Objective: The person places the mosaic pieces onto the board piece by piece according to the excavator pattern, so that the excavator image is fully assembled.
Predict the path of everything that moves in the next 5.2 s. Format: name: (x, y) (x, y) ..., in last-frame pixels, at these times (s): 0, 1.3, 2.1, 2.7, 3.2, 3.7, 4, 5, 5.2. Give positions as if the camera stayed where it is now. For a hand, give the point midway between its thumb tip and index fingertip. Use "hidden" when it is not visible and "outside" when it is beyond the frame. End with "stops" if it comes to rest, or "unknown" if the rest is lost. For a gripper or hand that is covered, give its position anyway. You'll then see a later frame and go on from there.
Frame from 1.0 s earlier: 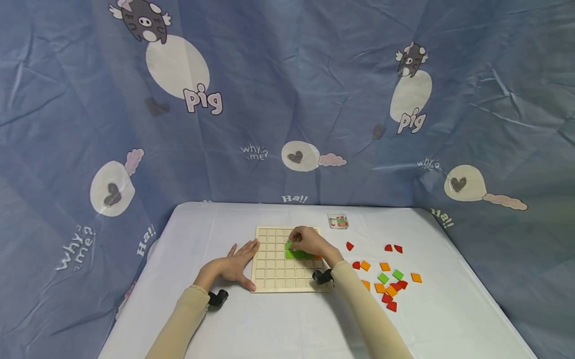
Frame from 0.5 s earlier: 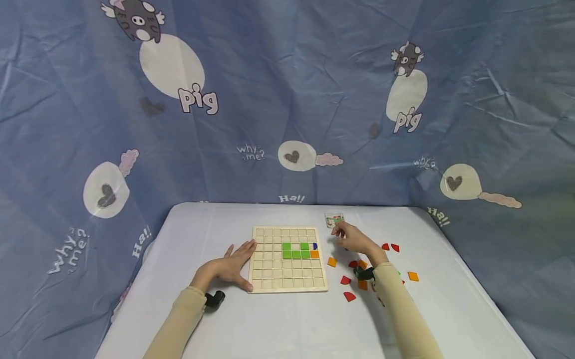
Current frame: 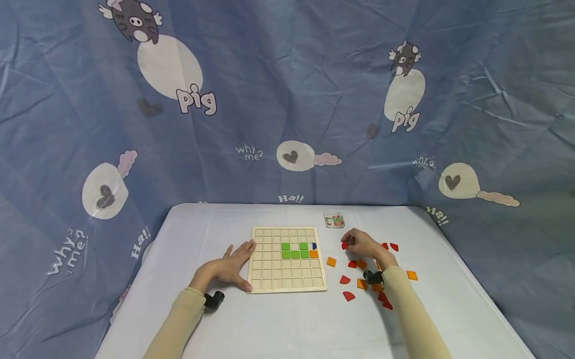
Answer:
red quarter-circle tile: (345, 245) (297, 245) stops
red quarter-circle tile: (385, 245) (385, 245) (385, 245) (385, 245) (385, 246) (385, 246) (384, 247) (308, 257) (293, 261)
right hand: (339, 245) (291, 246) (289, 247) (307, 240) (366, 243) (378, 247) (376, 249) (302, 258) (288, 262)

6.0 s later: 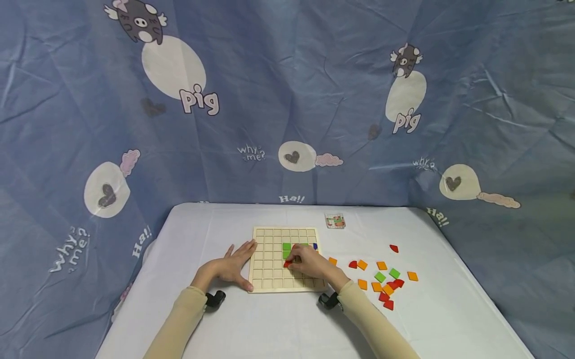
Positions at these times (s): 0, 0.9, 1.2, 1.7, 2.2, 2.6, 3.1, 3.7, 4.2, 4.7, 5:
orange square tile: (362, 264) (362, 264) (362, 264) (363, 265) (360, 263) (334, 260) (301, 263) stops
right hand: (280, 265) (298, 261) (331, 263) (356, 267) (353, 264) (329, 262) (295, 264) (291, 263) (325, 261) (373, 264) (374, 264)

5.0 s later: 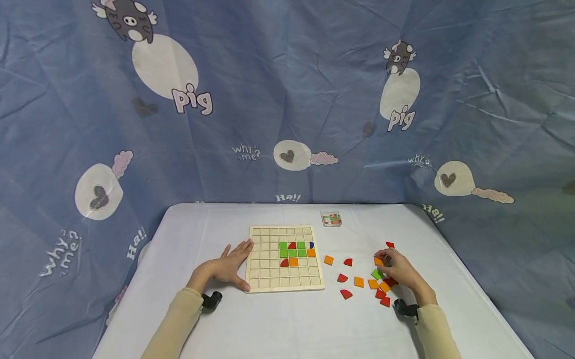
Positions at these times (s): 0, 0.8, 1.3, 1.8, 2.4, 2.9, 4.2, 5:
orange square tile: (378, 261) (381, 263) (356, 259) (309, 261) (303, 262) stops
right hand: (370, 261) (373, 265) (349, 260) (304, 263) (296, 262) (317, 254) (342, 260) (335, 259)

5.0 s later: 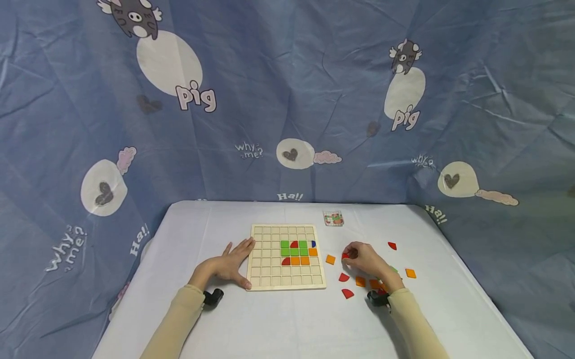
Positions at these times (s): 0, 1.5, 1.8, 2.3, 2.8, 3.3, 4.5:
red quarter-circle tile: (346, 255) (314, 260) stops
right hand: (337, 258) (306, 262) (307, 262) (340, 250) (385, 248) (386, 248) (381, 252)

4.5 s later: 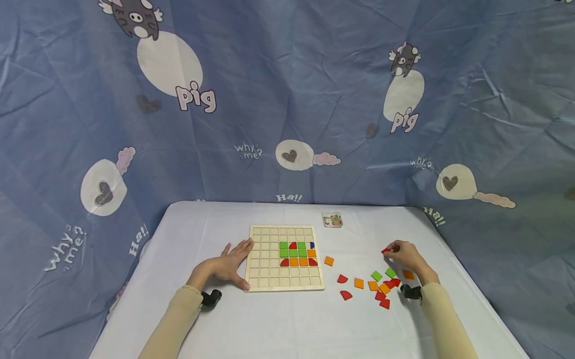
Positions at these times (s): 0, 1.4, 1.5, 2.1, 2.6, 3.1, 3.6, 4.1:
red quarter-circle tile: (387, 250) (315, 269) stops
orange square tile: (329, 260) (329, 260) (329, 260) (329, 260) (329, 260) (329, 260) (326, 259) (308, 266)
right hand: (379, 253) (307, 271) (307, 271) (310, 268) (327, 258) (322, 261) (320, 261) (302, 269)

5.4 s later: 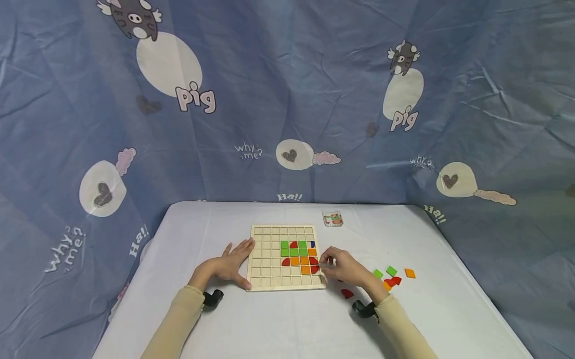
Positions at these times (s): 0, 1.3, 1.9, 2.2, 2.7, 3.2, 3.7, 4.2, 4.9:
orange square tile: (410, 272) (410, 272) (388, 266) (355, 263) (306, 268) (296, 268) stops
right hand: (316, 267) (405, 274) (381, 268) (349, 265) (302, 271) (290, 269) (289, 272) (320, 270) (391, 279)

